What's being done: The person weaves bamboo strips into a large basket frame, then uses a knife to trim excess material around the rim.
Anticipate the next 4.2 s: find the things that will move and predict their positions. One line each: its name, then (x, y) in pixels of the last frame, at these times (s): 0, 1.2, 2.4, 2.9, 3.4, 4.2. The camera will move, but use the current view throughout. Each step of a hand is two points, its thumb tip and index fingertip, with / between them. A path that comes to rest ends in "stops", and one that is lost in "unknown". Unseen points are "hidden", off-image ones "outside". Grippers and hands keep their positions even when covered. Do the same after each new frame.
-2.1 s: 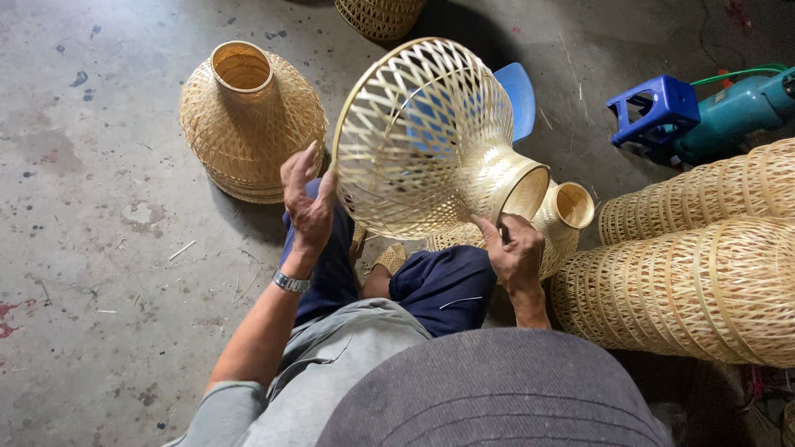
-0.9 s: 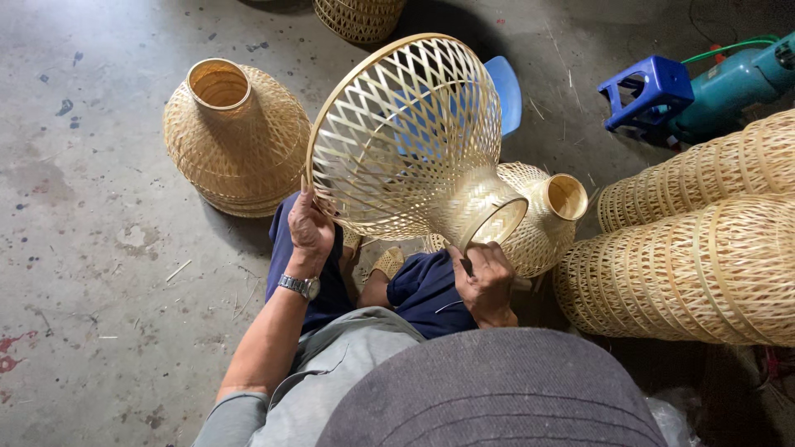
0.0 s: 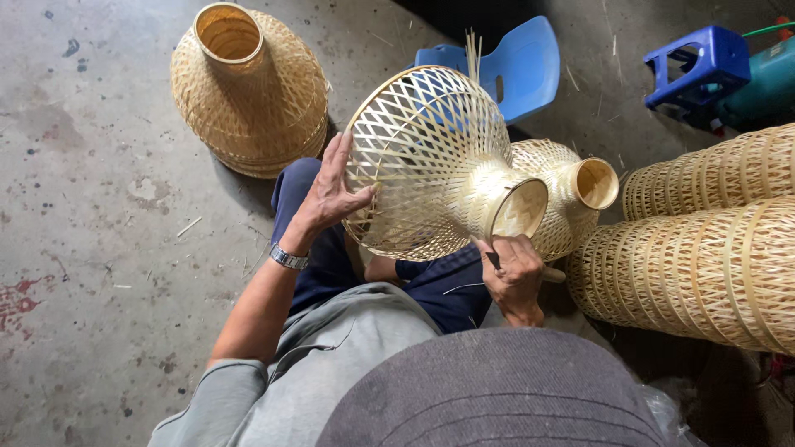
woven bamboo lampshade: (441, 168) (439, 160) (425, 171) (411, 184) (420, 176) (434, 155)
wooden-handled knife: (519, 267) (513, 272) (535, 273) (511, 270) (521, 259) (551, 260)
left hand: (373, 190)/(347, 128) (374, 172)/(363, 154) (345, 127)/(336, 103) (329, 158)/(359, 144) (323, 167)/(354, 158) (321, 150)/(337, 138)
right hand: (481, 242)/(490, 244) (474, 255)/(482, 257) (487, 281)/(494, 250) (503, 267)/(503, 252) (492, 252)/(509, 246) (503, 264)/(499, 239)

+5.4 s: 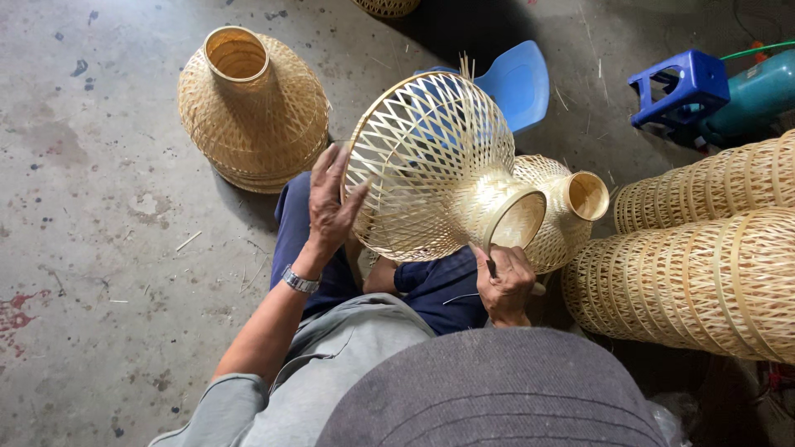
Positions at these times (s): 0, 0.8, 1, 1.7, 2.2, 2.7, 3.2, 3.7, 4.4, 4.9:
woven bamboo lampshade: (441, 171) (445, 169) (443, 163) (450, 153) (452, 152) (398, 109) (224, 97) (232, 133) (237, 119) (277, 86)
wooden-handled knife: (504, 273) (515, 277) (538, 267) (556, 284) (488, 297) (474, 283) (475, 286) (471, 284) (464, 282) (458, 279)
left hand: (366, 187)/(344, 150) (396, 221)/(383, 177) (411, 231)/(453, 229) (412, 245)/(404, 246) (408, 224)/(407, 229) (374, 165)/(370, 175) (275, 38)/(254, 47) (271, 107)/(258, 105) (253, 96)/(245, 83) (282, 119)/(252, 76)
right hand: (476, 248)/(487, 255) (468, 261)/(473, 256) (472, 275)/(469, 254) (535, 262)/(543, 249) (486, 275)/(476, 271) (469, 277)/(459, 273) (452, 275)/(442, 271) (443, 274)/(434, 269) (439, 280)/(432, 275) (446, 282)/(439, 277)

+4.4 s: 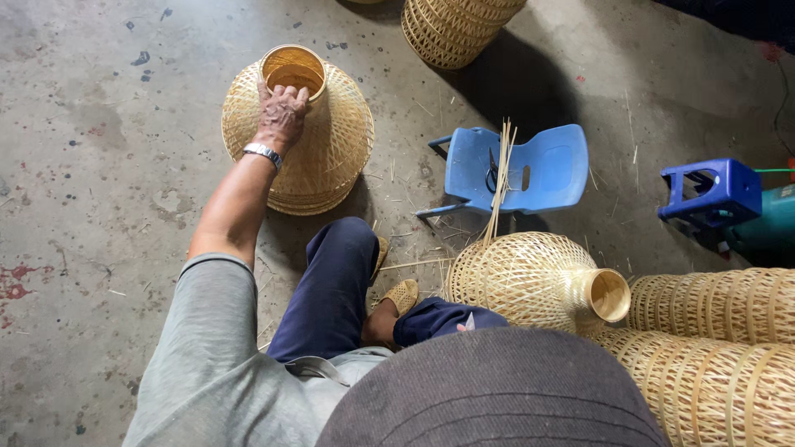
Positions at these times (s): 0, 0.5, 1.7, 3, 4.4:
woven bamboo lampshade: (298, 120) (351, 88) stops
woven bamboo lampshade: (532, 283) (532, 283) (532, 283) (549, 265) (519, 183)
wooden-handled knife: (470, 323) (463, 319) (475, 321) (593, 279) (527, 294)
left hand: (308, 106)/(303, 94) (329, 132)/(313, 88) (409, 248)/(409, 217) (392, 225)/(389, 201) (390, 190)/(406, 187)
right hand: (445, 315)/(438, 309) (451, 319)/(445, 313) (453, 317)/(453, 309) (568, 273)/(584, 274) (532, 283)/(530, 295)

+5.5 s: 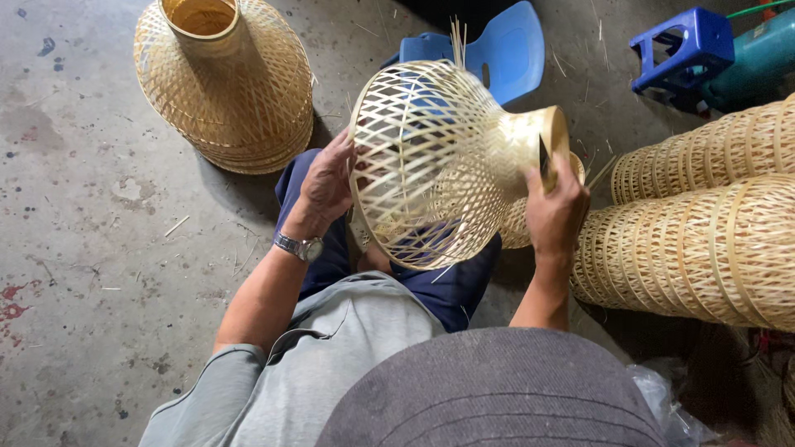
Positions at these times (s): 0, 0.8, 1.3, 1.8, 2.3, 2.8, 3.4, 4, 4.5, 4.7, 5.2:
woven bamboo lampshade: (450, 161) (440, 162) (440, 163) (445, 155) (443, 166) (441, 171) (438, 168) (449, 175) (457, 182) (460, 181) (423, 169)
wooden-handled knife: (548, 168) (534, 121) (532, 110) (537, 106) (521, 181) (456, 237) (442, 243) (468, 208) (468, 183) (474, 183) (491, 223)
left hand: (353, 145)/(368, 122) (351, 149)/(387, 141) (336, 136)/(383, 129) (363, 161)/(403, 154) (371, 165)/(417, 170) (382, 182)/(425, 183) (405, 199)/(422, 190) (410, 219)/(431, 208) (414, 228)/(435, 221) (413, 231)/(435, 217) (371, 179)/(391, 176)
right hand: (526, 165)/(542, 157) (513, 123)/(529, 124) (514, 123)/(529, 131) (518, 116)/(533, 124) (501, 169)/(495, 170) (430, 227)/(441, 210) (419, 236)/(430, 216) (448, 200)/(462, 188) (447, 179)/(470, 180) (449, 183)/(472, 191) (465, 217)/(481, 212)

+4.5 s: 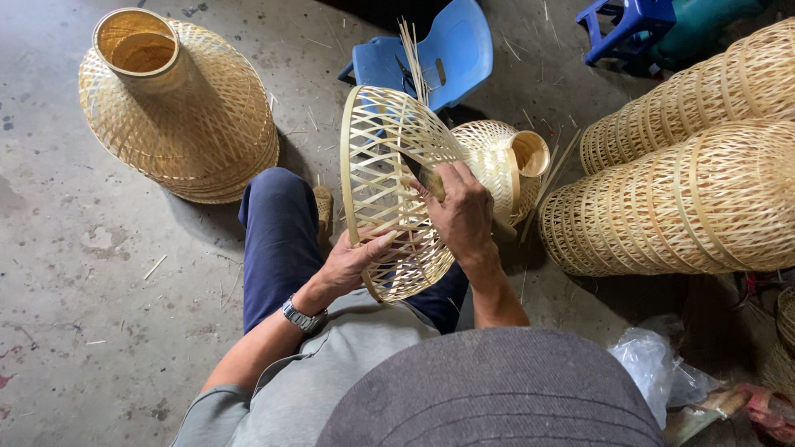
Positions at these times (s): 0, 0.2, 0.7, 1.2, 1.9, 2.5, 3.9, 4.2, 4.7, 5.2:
woven bamboo lampshade: (420, 186) (423, 185) (387, 178) (383, 184) (386, 180) (380, 174) (384, 182) (382, 183) (372, 182) (368, 181)
wooden-handled knife: (434, 185) (440, 184) (462, 221) (490, 176) (484, 149) (477, 134) (480, 145) (476, 152) (406, 227) (398, 231)
left hand: (387, 237)/(408, 226) (386, 240)/(407, 223) (338, 194)/(359, 188) (299, 173)/(330, 171) (303, 180)/(348, 174) (282, 166)/(323, 150) (294, 183)/(343, 174) (314, 188)/(361, 186) (320, 199)/(364, 196) (316, 201)/(355, 198)
right hand: (412, 184)/(435, 182) (416, 187)/(440, 192) (436, 219)/(451, 212) (462, 173)/(486, 145) (465, 140)/(479, 159) (460, 134)/(472, 148) (462, 144)/(475, 160) (456, 152)/(475, 144) (386, 225)/(389, 215) (377, 232)/(382, 216)

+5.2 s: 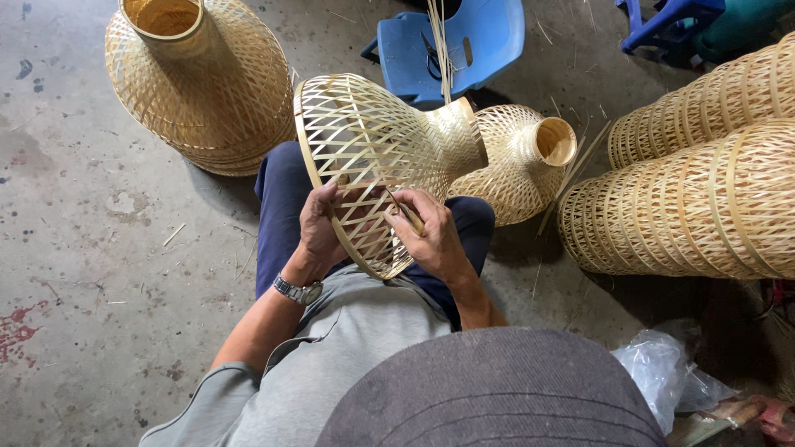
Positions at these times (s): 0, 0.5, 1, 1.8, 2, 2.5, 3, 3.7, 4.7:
woven bamboo lampshade: (383, 164) (391, 163) (392, 165) (392, 169) (393, 169) (395, 172) (385, 171) (390, 173) (397, 175)
wooden-handled knife: (411, 217) (417, 214) (403, 224) (496, 221) (499, 219) (485, 225) (542, 174) (478, 224) (488, 227)
left hand: (329, 182)/(369, 181) (335, 187)/(378, 186) (326, 189)/(366, 190) (314, 188)/(352, 192) (313, 191)/(351, 194) (314, 191)/(352, 194) (300, 187)/(340, 186) (309, 188)/(346, 191) (315, 190)/(354, 193)
right hand: (389, 217)/(396, 201) (393, 211)/(400, 190) (382, 229)/(389, 190) (436, 199)/(445, 158) (432, 200)/(429, 154) (428, 196)/(413, 167) (515, 139)/(508, 112) (415, 205)/(415, 155) (409, 212)/(399, 178)

